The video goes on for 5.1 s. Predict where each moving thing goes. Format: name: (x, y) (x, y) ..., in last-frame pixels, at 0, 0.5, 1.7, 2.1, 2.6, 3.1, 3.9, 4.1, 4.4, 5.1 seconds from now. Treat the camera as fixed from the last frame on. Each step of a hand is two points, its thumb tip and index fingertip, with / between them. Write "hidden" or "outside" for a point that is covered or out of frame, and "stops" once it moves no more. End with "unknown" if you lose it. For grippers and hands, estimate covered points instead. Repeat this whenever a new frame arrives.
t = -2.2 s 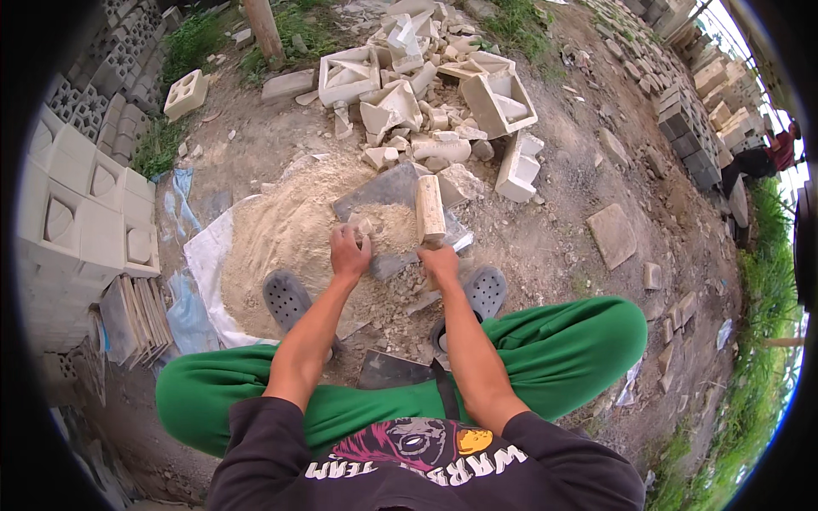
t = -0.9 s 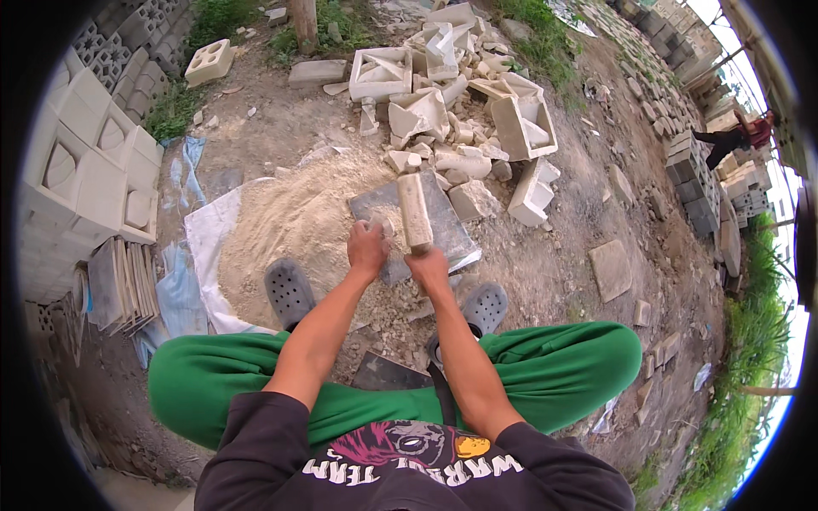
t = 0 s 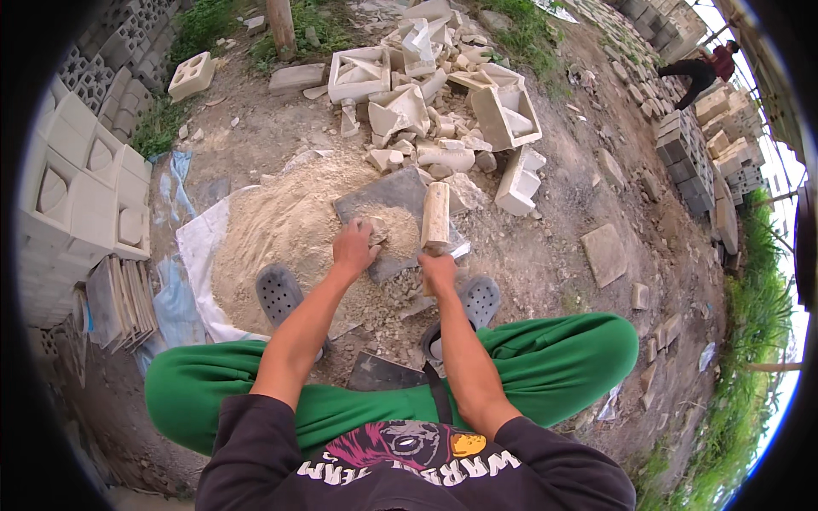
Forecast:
wooden mallet: (436, 218) (417, 183) (431, 177) (403, 200) (402, 199) (404, 216) (413, 196) (411, 193) (424, 194) (431, 201)
left hand: (376, 249)/(371, 231) (370, 247)/(372, 230) (368, 245)/(369, 236) (365, 243)/(368, 235) (359, 247)/(362, 241) (362, 244)/(364, 240) (369, 247)/(370, 235) stops
right hand: (421, 257)/(429, 258) (394, 225)/(405, 215) (404, 214)/(413, 208) (394, 243)/(404, 242) (392, 245)/(399, 248) (398, 256)/(404, 257) (403, 241)/(409, 242) (403, 239)/(410, 237) (412, 239)/(418, 241) (414, 239)/(418, 245)

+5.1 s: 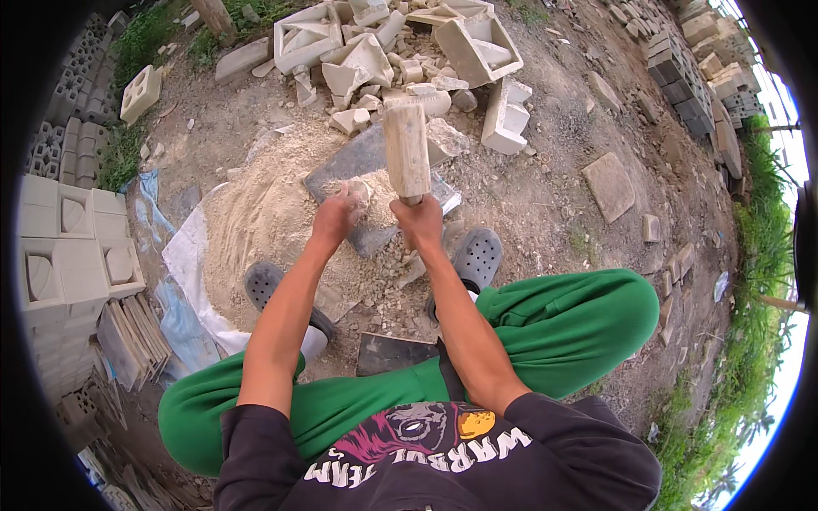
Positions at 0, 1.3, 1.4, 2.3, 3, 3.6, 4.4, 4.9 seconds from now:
wooden mallet: (408, 156) (397, 158) (401, 145) (382, 175) (385, 171) (401, 165) (406, 146) (410, 156)
right hand: (396, 202)/(402, 207) (389, 208)/(396, 206) (390, 196)/(398, 194) (384, 223)/(395, 219) (387, 217)/(400, 210) (404, 212)/(413, 210) (394, 199)/(402, 201) (397, 206)/(405, 205)

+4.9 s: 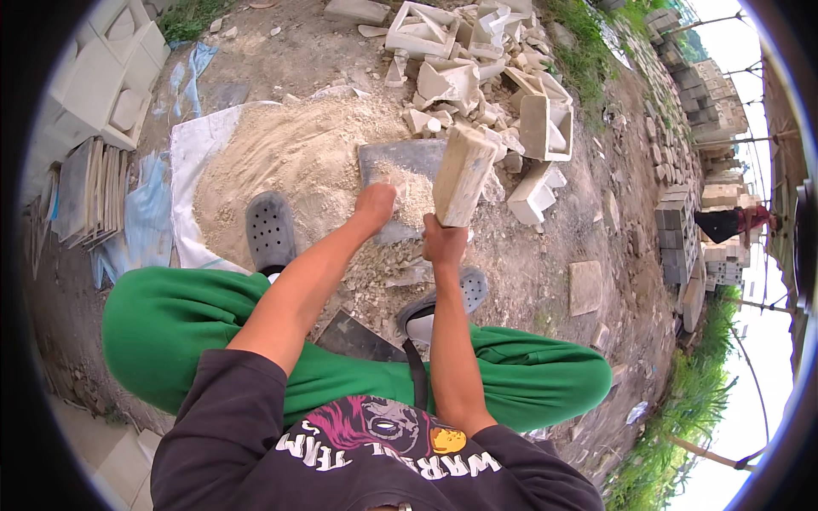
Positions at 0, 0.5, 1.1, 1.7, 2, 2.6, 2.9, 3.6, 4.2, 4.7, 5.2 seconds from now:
wooden mallet: (461, 180) (461, 204) (446, 208) (448, 211) (448, 210) (453, 208) (434, 197) (447, 191) (465, 174) (452, 191) (443, 191)
small beige block fragment: hidden (388, 199) (384, 190) (398, 190) (402, 191) (408, 193) (408, 192) (404, 195) stops
left hand: (386, 201)/(388, 202) (389, 205)/(386, 194) (373, 195)/(383, 183) (388, 199)/(397, 180) (387, 194)/(392, 184) (401, 205)/(398, 181) (401, 205)/(403, 192) (394, 205)/(398, 203) stops
right hand: (429, 214)/(433, 217) (434, 237)/(439, 242) (417, 239)/(422, 245) (421, 241)/(423, 246) (418, 240)/(422, 246) (428, 239)/(434, 244) (412, 230)/(424, 231) (422, 226)/(424, 230) (428, 207)/(432, 210) (424, 221)/(429, 227) (419, 226)/(423, 232)

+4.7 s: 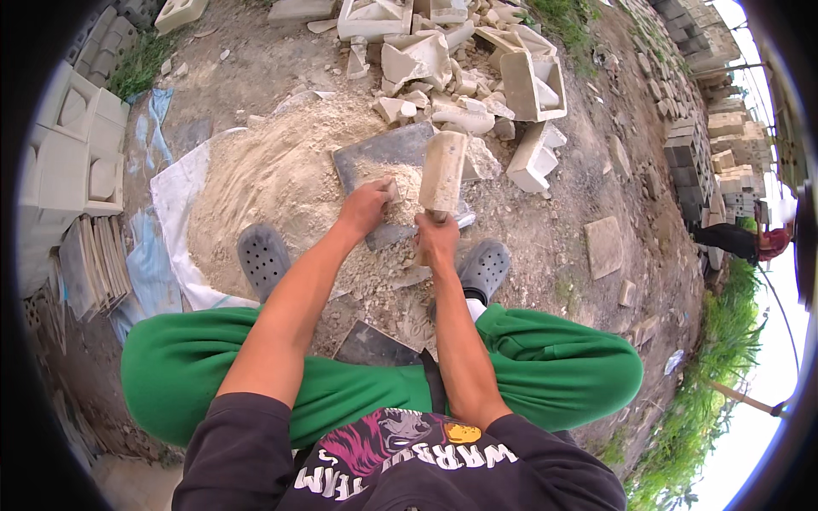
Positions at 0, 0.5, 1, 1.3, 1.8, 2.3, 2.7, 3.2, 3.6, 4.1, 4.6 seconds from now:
wooden mallet: (442, 176) (433, 179) (437, 163) (437, 172) (439, 174) (448, 157) (459, 163) (447, 173) (437, 176) (430, 177) (421, 187)
right hand: (418, 215)/(426, 219) (414, 222)/(421, 225) (419, 213)/(423, 214) (411, 210)/(419, 209) (409, 210)/(419, 209) (408, 198)/(414, 197) (429, 207)/(431, 211) (426, 216)/(432, 222) (418, 220)/(427, 223) (420, 223)/(427, 226) (411, 233)/(417, 234)

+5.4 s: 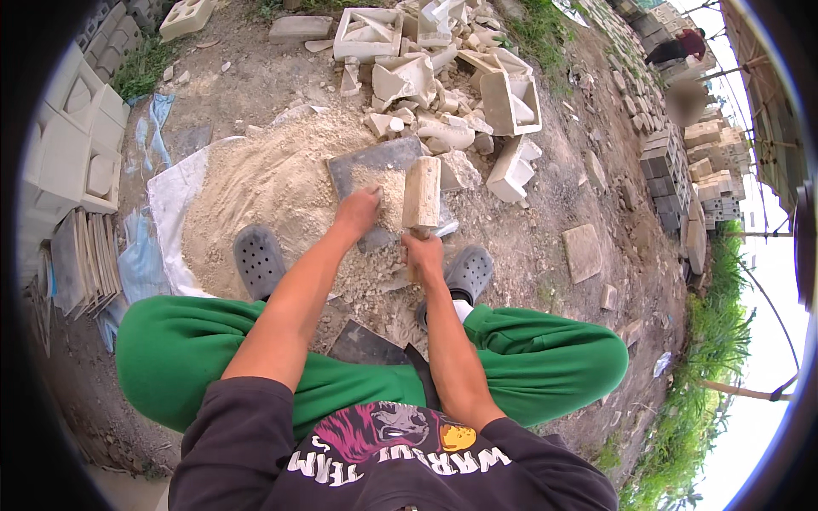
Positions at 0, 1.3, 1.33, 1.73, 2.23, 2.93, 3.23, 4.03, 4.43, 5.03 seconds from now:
wooden mallet: (422, 197) (392, 203) (394, 202) (410, 150) (409, 168) (418, 206) (407, 210) (420, 164) stops
small beige block fragment: (378, 195) (354, 220) (355, 220) (367, 224) (367, 218) (371, 202) (365, 192) stops
left hand: (372, 206)/(379, 195) (358, 229)/(353, 212) (359, 229)/(353, 213) (366, 237)/(364, 224) (367, 228)/(365, 217) (370, 210)/(370, 198) (365, 202)/(365, 187) (366, 205)/(368, 199) stops
right hand: (403, 237)/(410, 238) (382, 245)/(387, 247) (384, 244)/(389, 246) (396, 201)/(403, 203) (397, 215)/(402, 218) (398, 249)/(402, 255) (389, 251)/(399, 251) (393, 202)/(403, 201) (396, 217)/(403, 221) (397, 212)/(405, 213)

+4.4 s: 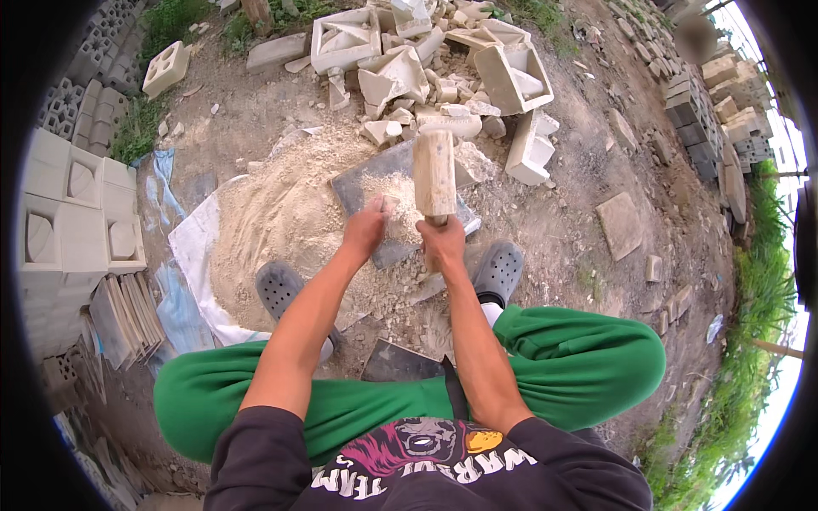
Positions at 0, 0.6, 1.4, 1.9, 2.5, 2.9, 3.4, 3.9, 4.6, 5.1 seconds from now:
wooden mallet: (435, 178) (437, 171) (419, 193) (433, 170) (430, 182) (434, 162) (430, 162) (433, 167) (430, 174) (425, 176)
left hand: (385, 216)/(385, 211) (382, 218)/(382, 212) (385, 214)/(381, 202) (383, 216)/(379, 205) (382, 217)/(376, 202) (381, 217)/(380, 208) (381, 215)/(378, 204) (382, 217)/(379, 206) (381, 212)/(376, 196) (382, 218)/(380, 211)
right hand: (417, 227)/(426, 228) (416, 222)/(427, 220) (408, 230)/(416, 231) (407, 219)/(416, 215) (414, 220)/(421, 218) (417, 213)/(428, 209) (413, 215)/(424, 211) (417, 221)/(428, 216) (411, 221)/(420, 217) (409, 224)/(420, 217)

